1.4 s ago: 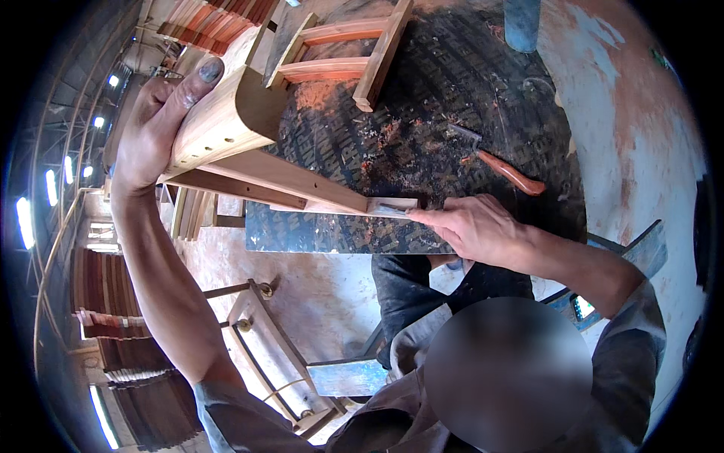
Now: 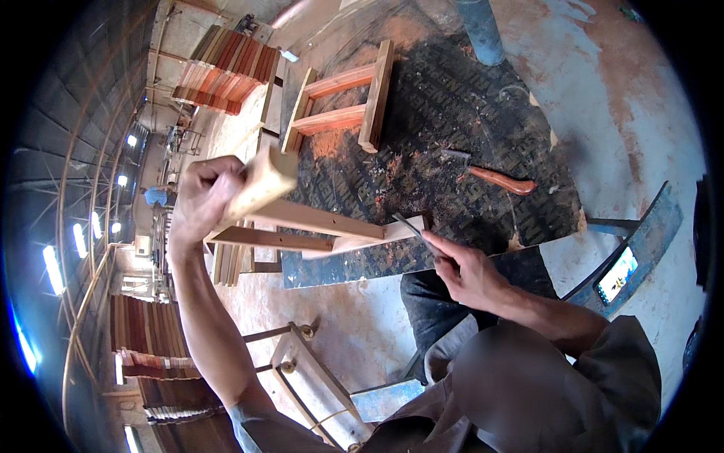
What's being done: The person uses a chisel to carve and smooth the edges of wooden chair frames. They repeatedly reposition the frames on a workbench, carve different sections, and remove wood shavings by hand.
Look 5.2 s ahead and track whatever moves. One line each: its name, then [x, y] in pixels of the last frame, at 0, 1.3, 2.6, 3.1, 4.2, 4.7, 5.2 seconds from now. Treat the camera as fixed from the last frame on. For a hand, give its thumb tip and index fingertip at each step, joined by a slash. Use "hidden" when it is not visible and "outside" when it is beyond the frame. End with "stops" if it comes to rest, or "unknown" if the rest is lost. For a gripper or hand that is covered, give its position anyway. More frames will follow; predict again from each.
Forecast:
pale wooden chair frame: [296, 217] [320, 176] [318, 163] [304, 173] [306, 167] [314, 156] [306, 161]
narrow chisel with brown handle: [427, 239] [422, 218] [407, 219] [403, 216] [401, 210] [410, 205] [406, 207]
left hand: [242, 165]/[244, 183] [277, 149]/[272, 144] [277, 138]/[277, 130] [281, 139]/[289, 128] [269, 129]/[277, 126] [274, 120]/[259, 120] [256, 148]/[250, 147]
right hand: [440, 263]/[425, 228] [431, 238]/[412, 210] [431, 247]/[411, 222] [429, 239]/[410, 217] [428, 228]/[405, 210] [422, 217]/[411, 201] [429, 219]/[405, 205]

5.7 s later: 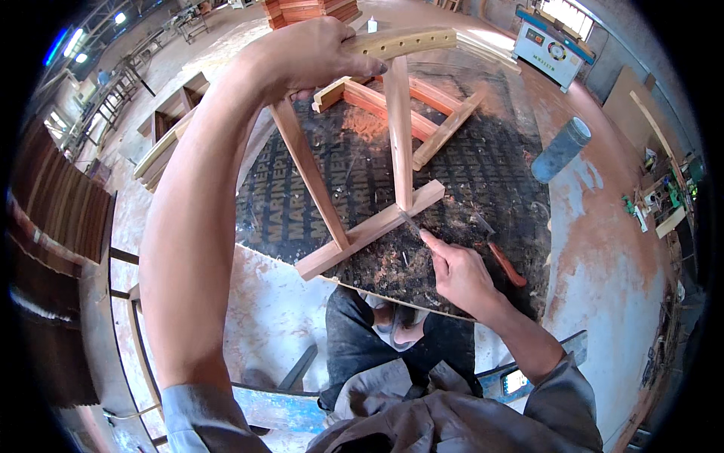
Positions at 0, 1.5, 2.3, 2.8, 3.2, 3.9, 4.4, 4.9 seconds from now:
narrow chisel with brown handle: [420, 231] [417, 230] [419, 233] [413, 223] [392, 225] [368, 272] stops
left hand: [375, 68]/[347, 64] [393, 72]/[348, 63] [403, 73]/[368, 53] [410, 72]/[352, 67] [392, 70]/[340, 64] [377, 70]/[331, 59] [378, 67]/[333, 57] [376, 68]/[326, 65]
right hand: [435, 257]/[420, 229] [432, 257]/[420, 230] [437, 263]/[427, 233] [430, 249]/[418, 223] [406, 250]/[397, 225] [379, 301]/[369, 270] stops

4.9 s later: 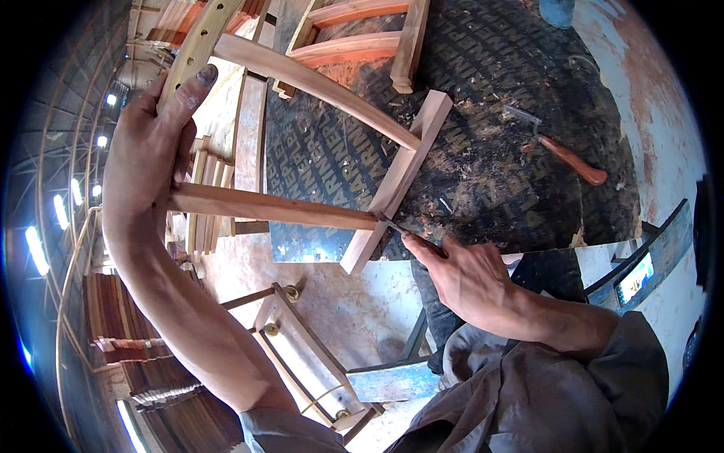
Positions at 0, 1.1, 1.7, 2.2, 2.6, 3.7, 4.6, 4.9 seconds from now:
pale wooden chair frame: [308, 83] [302, 123] [320, 98] [332, 100] [330, 104] [333, 99] stops
narrow chisel with brown handle: [416, 240] [404, 249] [397, 246] [395, 259] [413, 248] [416, 244] [401, 248] [376, 244]
left hand: [218, 74]/[200, 104] [222, 63]/[215, 95] [234, 50]/[225, 34] [240, 47]/[240, 25] [234, 53]/[213, 38] [245, 45]/[218, 32] [245, 44]/[224, 37] [264, 30]/[242, 29]
right hand: [436, 269]/[410, 235] [441, 271]/[413, 244] [430, 267]/[406, 242] [429, 280]/[400, 248] [450, 275]/[420, 249] [450, 268]/[414, 242] [430, 267]/[410, 240] [413, 262]/[392, 239]

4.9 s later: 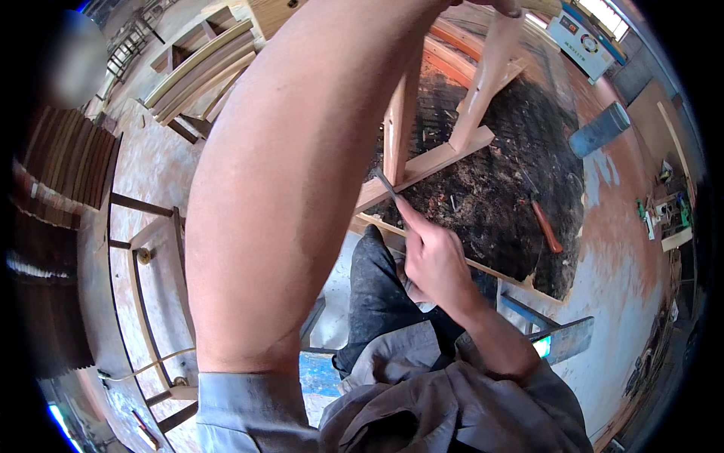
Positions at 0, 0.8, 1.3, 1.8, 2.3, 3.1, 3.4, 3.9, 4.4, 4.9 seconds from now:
pale wooden chair frame: [484, 82] [504, 85] [527, 114] [529, 107] [527, 109] [533, 109] [527, 102] [526, 100] [522, 95] [511, 84]
narrow chisel with brown handle: [395, 196] [512, 234] stops
scraper knife with orange handle: [541, 215] [532, 210] [517, 194] [496, 200] [495, 174] [476, 180] [478, 181] [477, 211] [459, 197] [427, 198]
left hand: [520, 22]/outside [503, 30]/outside [549, 62]/[489, 36] [548, 57]/[495, 25] [550, 58]/[496, 21] [556, 61]/[503, 24] [548, 56]/[498, 24] [551, 48]/[495, 21] [550, 50]/[492, 16] [541, 36]/[481, 4]
right hand: [412, 231]/[403, 203] [532, 230]/[539, 219] [505, 218]/[509, 192] [479, 219]/[486, 187] [477, 216]/[491, 179] [456, 230]/[471, 186] [458, 233]/[473, 189] [457, 252]/[472, 205] [446, 241]/[459, 197] [412, 238]/[420, 193]

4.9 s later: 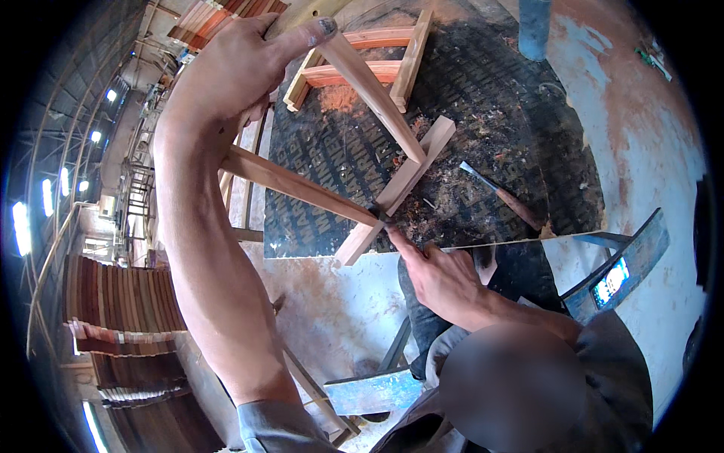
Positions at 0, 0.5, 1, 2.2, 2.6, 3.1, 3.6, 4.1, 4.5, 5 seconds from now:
pale wooden chair frame: [368, 88] [367, 89] [369, 92] [357, 113] [353, 107] [372, 96] [338, 104] [154, 182] [157, 190] [167, 174]
scraper knife with orange handle: [388, 223] [374, 210] [375, 210] [370, 231] [399, 258] [363, 229] [553, 164] [551, 153] [554, 156] hidden
left hand: [336, 31]/[293, 45] [327, 35]/[280, 56] [334, 32]/[282, 56] [326, 30]/[291, 46] [336, 20]/[297, 44] [348, 53]/[314, 34] [270, 127]/[235, 116] [153, 247]/[168, 242] [155, 225]/[170, 226] [165, 192]/[184, 199]
right hand: [406, 255]/[390, 216] [407, 253]/[389, 215] [407, 252]/[389, 215] [409, 268]/[381, 232] [425, 290]/[398, 252] [400, 265]/[374, 224] [554, 175]/[555, 146] [559, 174]/[559, 146] [559, 181]/[561, 153] [568, 191]/[569, 162]

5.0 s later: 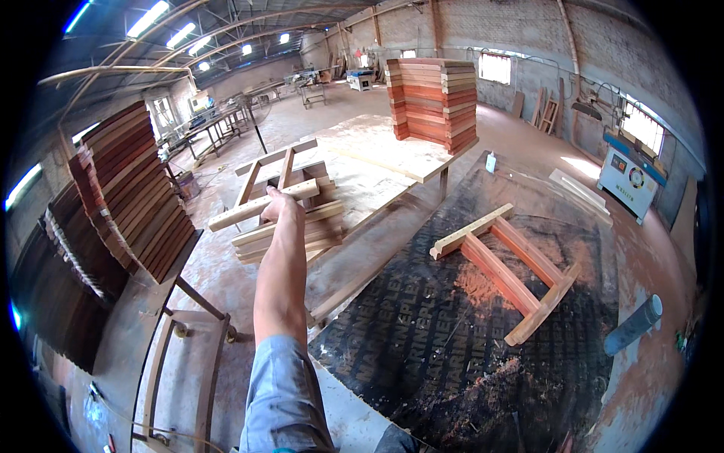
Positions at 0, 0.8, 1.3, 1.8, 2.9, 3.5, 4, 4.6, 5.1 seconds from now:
pale wooden chair frame: [285, 172] [289, 184] stops
narrow chisel with brown handle: [519, 434] [519, 434] [519, 434] [519, 434] [519, 434] [519, 434] [519, 434] [522, 439] [537, 396]
scraper knife with orange handle: hidden hidden [569, 440] [577, 440] outside outside [502, 416] outside outside
wooden chair frame with reddish slats: [501, 272] [501, 272] [501, 272] [501, 272] [584, 363] [542, 389] [546, 349] [543, 346] [564, 331]
left hand: [268, 184]/[274, 207] [281, 192]/[287, 203] [337, 175]/[339, 183] [459, 237]/[431, 226] [438, 220]/[469, 182] [590, 320]/[552, 275] [587, 292]/[548, 260] [583, 299]/[562, 258] [597, 309]/[578, 275]
right hand: outside/[570, 437] outside/[572, 435] outside/[565, 438] [544, 452]/[557, 434] [548, 440]/[562, 424] [550, 439]/[561, 425] [522, 396]/[516, 371] [527, 451]/[536, 436] [556, 411]/[541, 390]

